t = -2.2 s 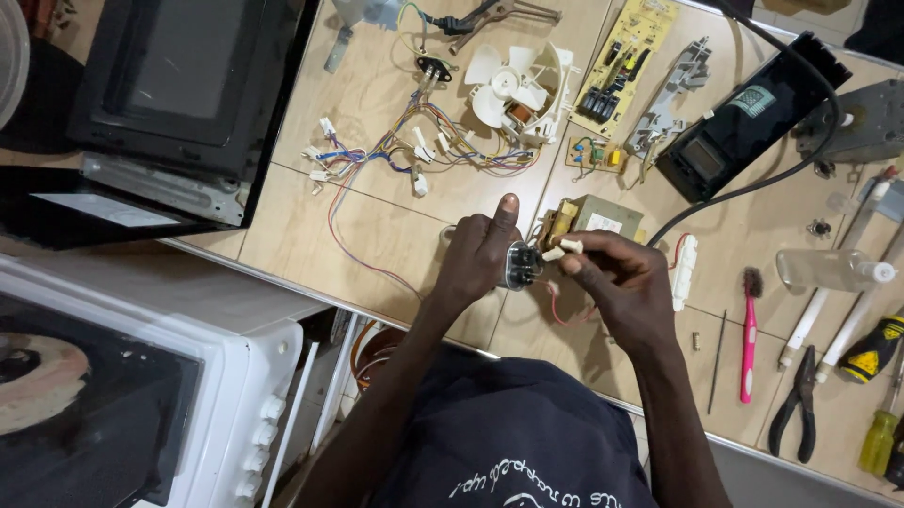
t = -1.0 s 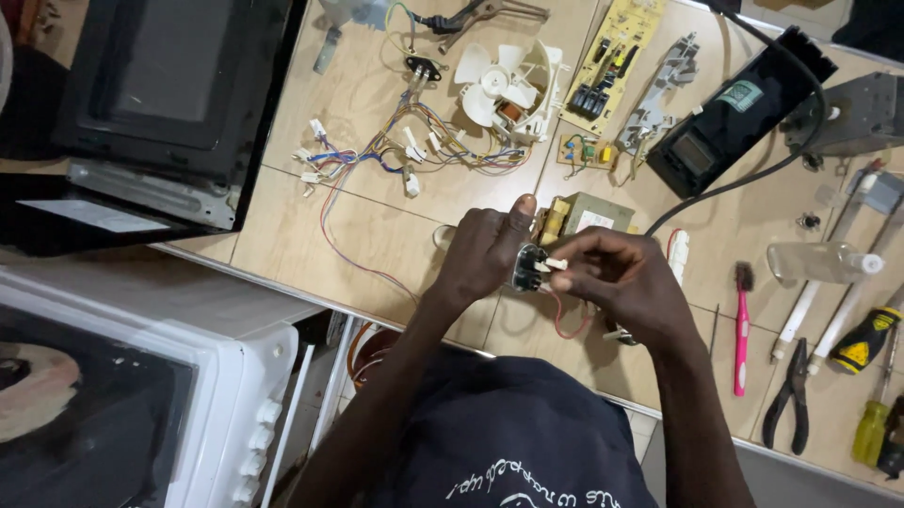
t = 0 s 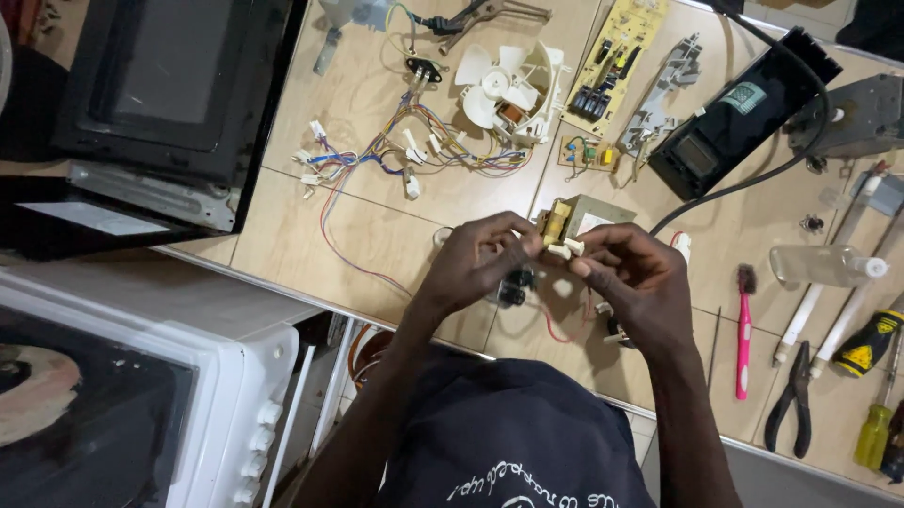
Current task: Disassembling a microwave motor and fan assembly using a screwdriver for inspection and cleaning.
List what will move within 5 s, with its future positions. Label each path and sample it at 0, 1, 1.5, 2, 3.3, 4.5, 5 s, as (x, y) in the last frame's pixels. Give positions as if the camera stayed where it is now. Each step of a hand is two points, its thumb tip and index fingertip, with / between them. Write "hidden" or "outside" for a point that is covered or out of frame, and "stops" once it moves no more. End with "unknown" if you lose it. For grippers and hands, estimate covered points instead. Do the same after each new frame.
silver capacitor with black terminals: (511, 286) (528, 295) (528, 294) (523, 284) (525, 292) (497, 259) (491, 264)
red wires with white connectors: (565, 250) (560, 253) (562, 258) (550, 281) (548, 299) (513, 250) (508, 260)
left hand: (537, 241)/(544, 241) (547, 250)/(556, 242) (543, 244)/(553, 252) (530, 221)/(540, 240) (551, 240)/(551, 256) (508, 204)/(516, 229) (501, 203)/(512, 229)
right hand: (577, 267)/(578, 240) (563, 264)/(576, 255) (560, 270)/(568, 245) (548, 294)/(548, 268) (545, 325)/(548, 291) (514, 259)/(516, 236) (573, 232)/(560, 214)

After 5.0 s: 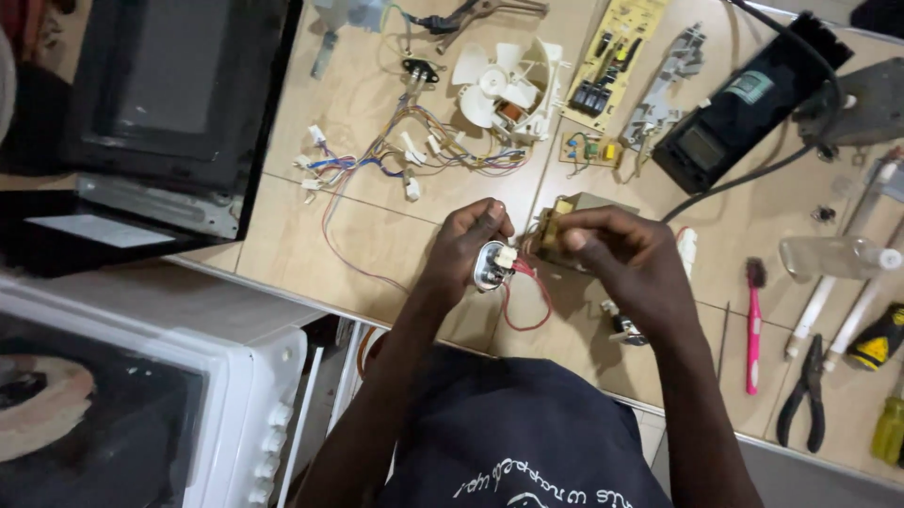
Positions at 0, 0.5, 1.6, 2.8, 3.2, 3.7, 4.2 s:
silver capacitor with black terminals: (490, 265) (501, 272) (482, 256) (476, 266) (435, 246) (391, 225) (381, 221)
red wires with white connectors: (508, 260) (520, 278) (486, 221) (503, 263) (525, 265) (466, 251) (466, 251)
left hand: (498, 204)/(510, 230) (524, 201)/(525, 226) (471, 208)/(510, 231) (484, 298)/(493, 242) (422, 268)/(436, 223) (389, 245)/(387, 199) (353, 261)/(368, 194)
right hand: (570, 233)/(557, 214) (524, 281)/(519, 266) (582, 265)/(577, 237) (494, 281)/(500, 261) (506, 264)/(522, 266) (554, 156)/(559, 141) (508, 118)/(482, 45)

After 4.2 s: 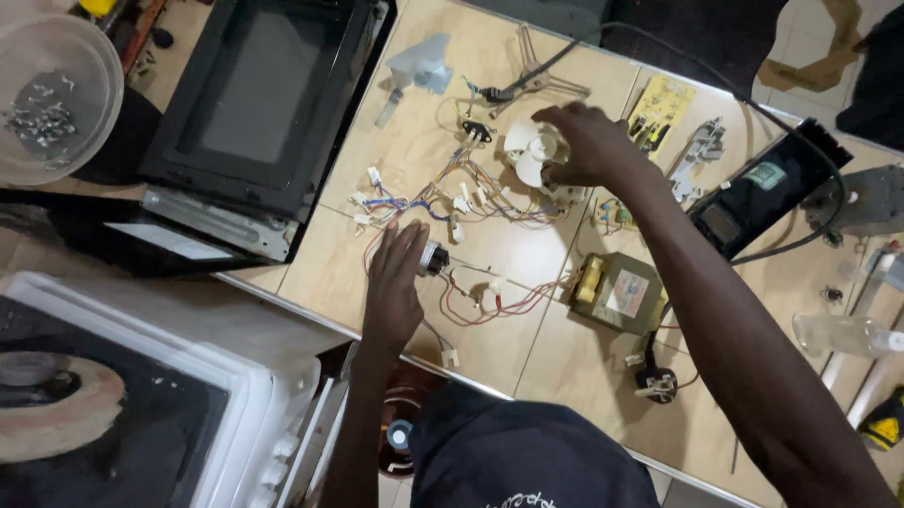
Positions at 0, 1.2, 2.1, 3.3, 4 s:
white fan and motor assembly: (545, 151) (649, 259) (663, 261) (537, 232) (451, 205)
metal transformer block: (617, 292) (617, 292) (617, 292) (617, 292) (579, 237)
left hand: (399, 291)/(426, 231) (638, 233)/(636, 223) (728, 272)/(646, 212) (517, 189)/(573, 186) (436, 187)/(500, 159)
right hand: (553, 178)/(535, 116) (733, 233)/(742, 158) (739, 269)/(704, 223) (640, 349)/(681, 273) (557, 274)/(593, 199)

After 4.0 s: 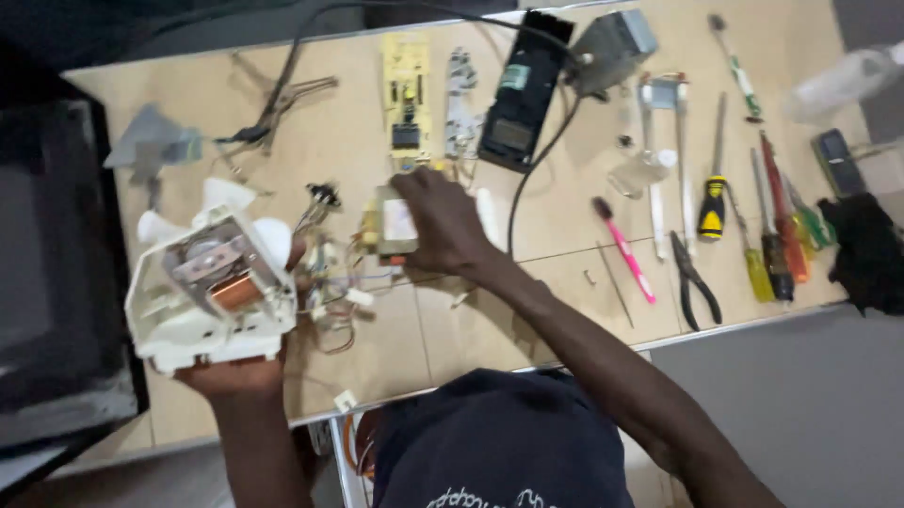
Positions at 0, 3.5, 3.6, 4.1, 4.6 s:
white fan and motor assembly: (215, 282) (355, 239) (358, 238) (341, 242) (355, 241)
yellow-handled screwdriver: (799, 220) (661, 202) (544, 204) (377, 208) (365, 209)
left hand: (170, 282)/(237, 213) (348, 239)/(361, 238) (345, 245)/(335, 220) (339, 244)/(355, 258) (341, 244)/(347, 222)
right hand: (404, 265)/(390, 185) (704, 199)/(689, 189) (596, 178)/(584, 170) (398, 203)/(429, 178) (385, 194)/(414, 165)

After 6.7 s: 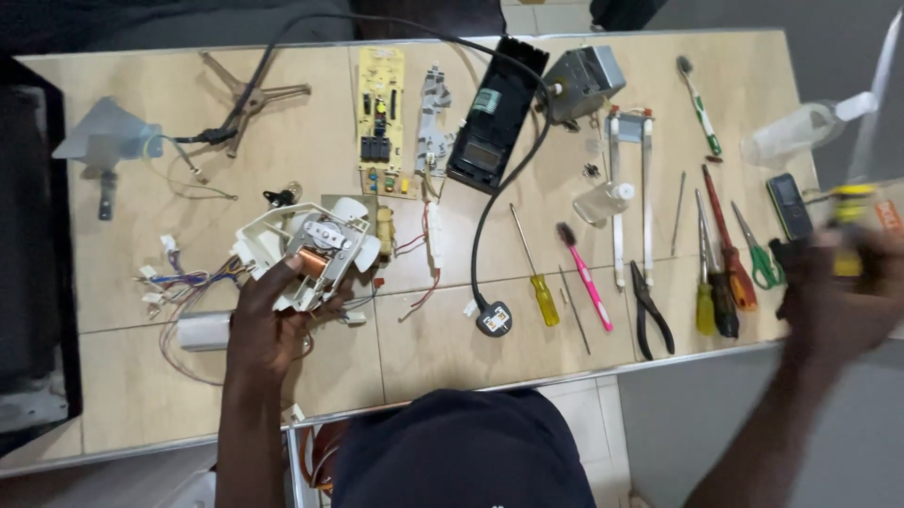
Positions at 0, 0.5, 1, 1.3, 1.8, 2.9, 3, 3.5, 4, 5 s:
white fan and motor assembly: (311, 251) (317, 246) (291, 248) (299, 254) (305, 250) (280, 246) stops
black and yellow screwdriver: (852, 209) (779, 236) (720, 258) (689, 270) (662, 276) stops
long dark-handled screwdriver: (719, 282) (719, 282) (719, 282) (719, 285) (719, 289) (476, 219) (386, 216) (219, 226) (221, 219) (230, 211)
left hand: (296, 258)/(318, 249) (314, 253)/(325, 262) (298, 254)/(311, 258) (298, 266)/(305, 267) (292, 257)/(321, 247) (266, 244)/(292, 253) (266, 254)/(278, 260) (267, 251)/(284, 263) (263, 252)/(284, 240) (262, 251)/(281, 251)

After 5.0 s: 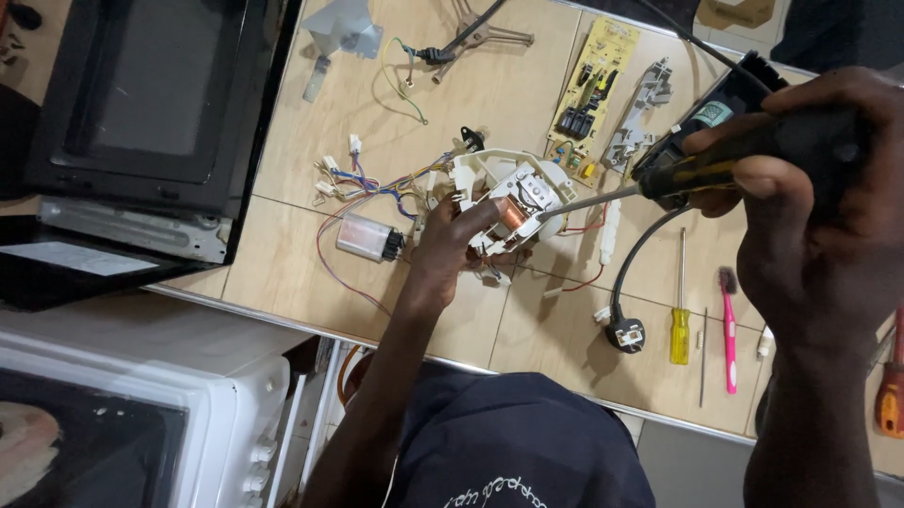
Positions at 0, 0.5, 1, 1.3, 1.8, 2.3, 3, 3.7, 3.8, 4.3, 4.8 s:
long dark-handled screwdriver: (671, 178) (670, 179) (633, 181) (625, 168) (619, 173) (622, 178) (645, 166) (636, 191) (641, 187) (617, 211) (577, 329)
left hand: (505, 202)/(510, 207) (503, 201)/(509, 194) (504, 203)/(504, 187) (502, 201)/(502, 191) (500, 201)/(496, 189) (500, 208)/(496, 190) (506, 205)/(504, 191) (511, 209)/(497, 177) (509, 206)/(508, 181) (508, 208)/(504, 181) (504, 220)/(513, 222)
right hand: (761, 140)/(786, 112) (766, 148)/(785, 116) (665, 189)/(690, 103) (643, 188)/(682, 94) (648, 183)/(673, 112) (614, 192)/(670, 108) (642, 167)/(697, 114) (661, 205)/(643, 160) (691, 188)/(656, 164) (667, 216)/(664, 162) (606, 363)/(546, 291)

